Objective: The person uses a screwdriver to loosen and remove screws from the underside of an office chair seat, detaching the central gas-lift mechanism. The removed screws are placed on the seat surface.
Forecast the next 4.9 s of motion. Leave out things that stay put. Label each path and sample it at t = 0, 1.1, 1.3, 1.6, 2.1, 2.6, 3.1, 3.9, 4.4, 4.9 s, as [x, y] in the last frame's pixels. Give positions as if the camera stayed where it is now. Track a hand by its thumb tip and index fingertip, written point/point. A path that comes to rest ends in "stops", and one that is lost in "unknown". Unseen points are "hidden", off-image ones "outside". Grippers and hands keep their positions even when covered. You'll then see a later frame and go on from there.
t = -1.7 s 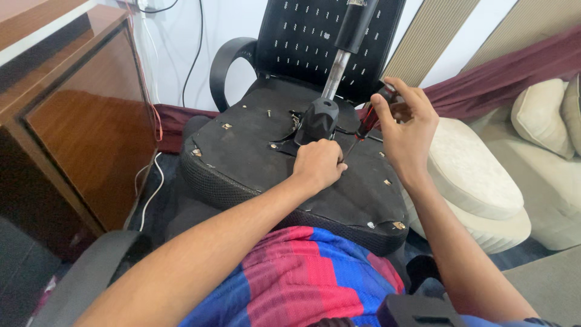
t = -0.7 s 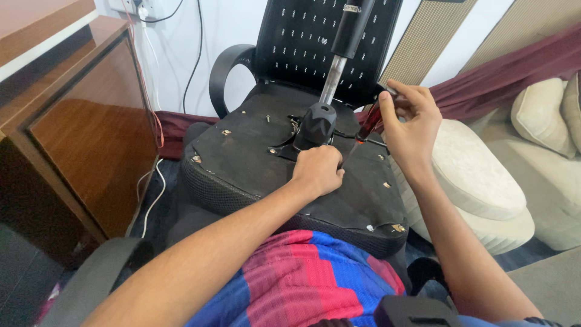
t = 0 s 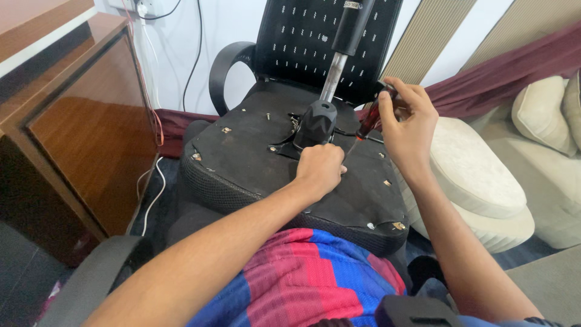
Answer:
right hand: [383, 94]/[386, 79] [372, 98]/[383, 78] [370, 99]/[382, 79] [372, 104]/[378, 81] [380, 94]/[384, 86] [377, 99]/[384, 83] [395, 93]/[390, 91] [401, 94]/[397, 90] [397, 97]/[404, 87] [392, 97]/[391, 89]

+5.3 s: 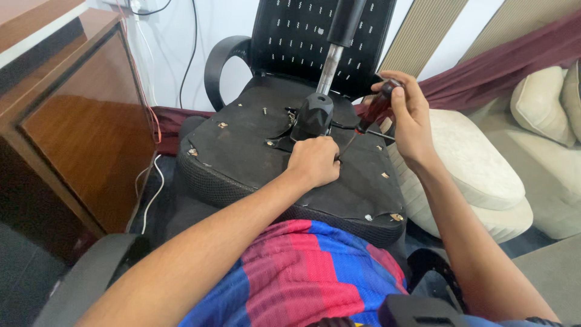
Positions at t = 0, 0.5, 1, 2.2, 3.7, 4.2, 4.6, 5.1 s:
red and black screwdriver: [366, 121] [394, 110] [388, 138] [369, 149] [377, 147] [356, 137] [338, 123] [321, 115]
left hand: [336, 163]/[330, 161] [336, 163]/[335, 156] [341, 167]/[338, 162] [339, 162]/[335, 157] [338, 160]/[335, 161] [343, 149]/[344, 131] [336, 133]/[324, 123] [323, 123]/[310, 114]
right hand: [397, 86]/[383, 73] [425, 87]/[441, 73] [419, 126]/[425, 127] [391, 138]/[397, 141] [400, 136]/[406, 143] [369, 128]/[357, 129] [328, 164]/[338, 160] [330, 161]/[340, 160]

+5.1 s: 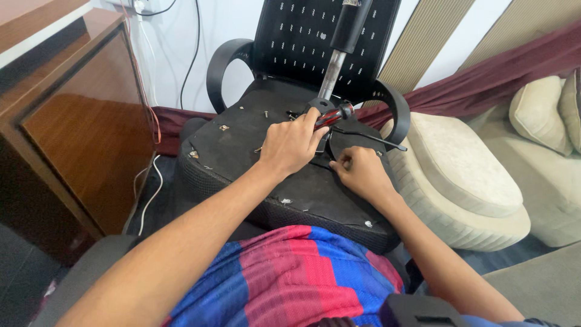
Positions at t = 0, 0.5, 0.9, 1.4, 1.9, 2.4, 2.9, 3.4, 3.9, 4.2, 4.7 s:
red and black screwdriver: [324, 120] [324, 120] [324, 121] [329, 129] [331, 134] [355, 136] [379, 126] [380, 125] [373, 128] stops
left hand: [326, 128]/[313, 119] [327, 130]/[313, 122] [327, 130]/[313, 122] [331, 136]/[319, 127] [334, 142]/[324, 129] [345, 150]/[354, 123] [344, 175]/[339, 164] [342, 170]/[336, 168] stops
right hand: [332, 165]/[342, 165] [333, 166]/[341, 165] [334, 167]/[340, 164] [336, 168]/[339, 164] [336, 169]/[338, 162] [361, 130]/[349, 134] [387, 105]/[406, 94] [387, 104]/[410, 92] [378, 106]/[399, 83] [379, 97]/[388, 78] [379, 99]/[389, 83]

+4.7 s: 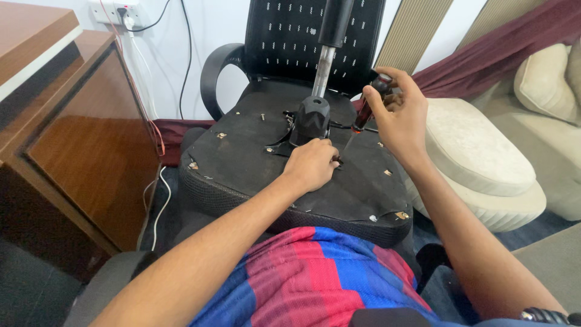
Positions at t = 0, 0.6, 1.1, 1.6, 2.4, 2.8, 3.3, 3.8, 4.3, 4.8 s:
red and black screwdriver: [361, 118] [361, 117] [360, 119] [362, 119] [379, 115] [378, 114] [368, 118] [363, 119] [356, 119] [352, 118]
right hand: [368, 91]/[376, 73] [368, 87]/[373, 74] [370, 85]/[376, 70] [373, 84]/[378, 72] [401, 77]/[405, 68] [398, 77]/[402, 69] [387, 81]/[390, 72] [381, 82]/[384, 72] [361, 87]/[371, 69] [357, 94]/[360, 69]

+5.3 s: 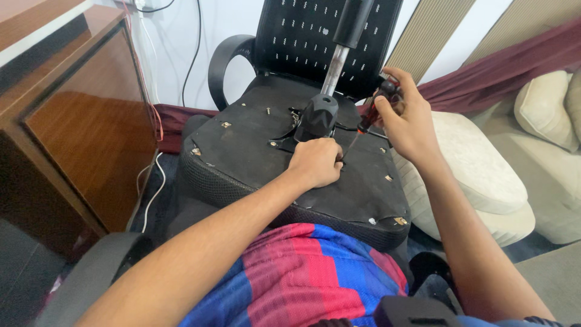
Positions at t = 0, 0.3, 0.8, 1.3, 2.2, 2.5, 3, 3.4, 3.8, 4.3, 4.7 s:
red and black screwdriver: [367, 119] [369, 120] [372, 121] [374, 123] [372, 121] [371, 122] [369, 120] [371, 120] [372, 119] [380, 121] [382, 122]
right hand: [379, 100]/[384, 75] [381, 90]/[390, 73] [386, 91]/[392, 77] [387, 91]/[396, 77] [394, 83]/[395, 74] [398, 84]/[387, 73] [390, 83]/[391, 73] [387, 87]/[384, 77] [375, 105]/[391, 71] [383, 99]/[407, 69] [382, 99]/[409, 74]

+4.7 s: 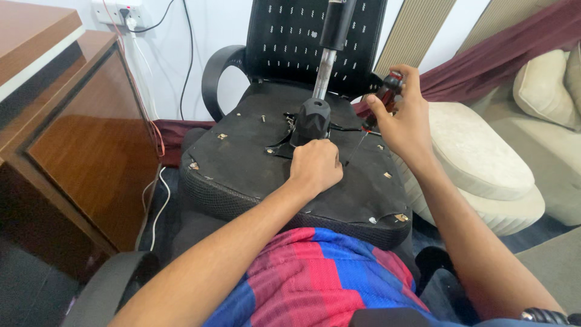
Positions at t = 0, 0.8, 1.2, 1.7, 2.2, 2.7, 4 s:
red and black screwdriver: [372, 119] [384, 141] [390, 171] [389, 174] [389, 176] [386, 161] [386, 158]
right hand: [371, 97]/[394, 69] [388, 125]/[422, 111] [407, 167]/[413, 166] [404, 163]/[404, 178] [401, 168]/[408, 176] [394, 148]/[405, 155] [399, 142]/[405, 154]

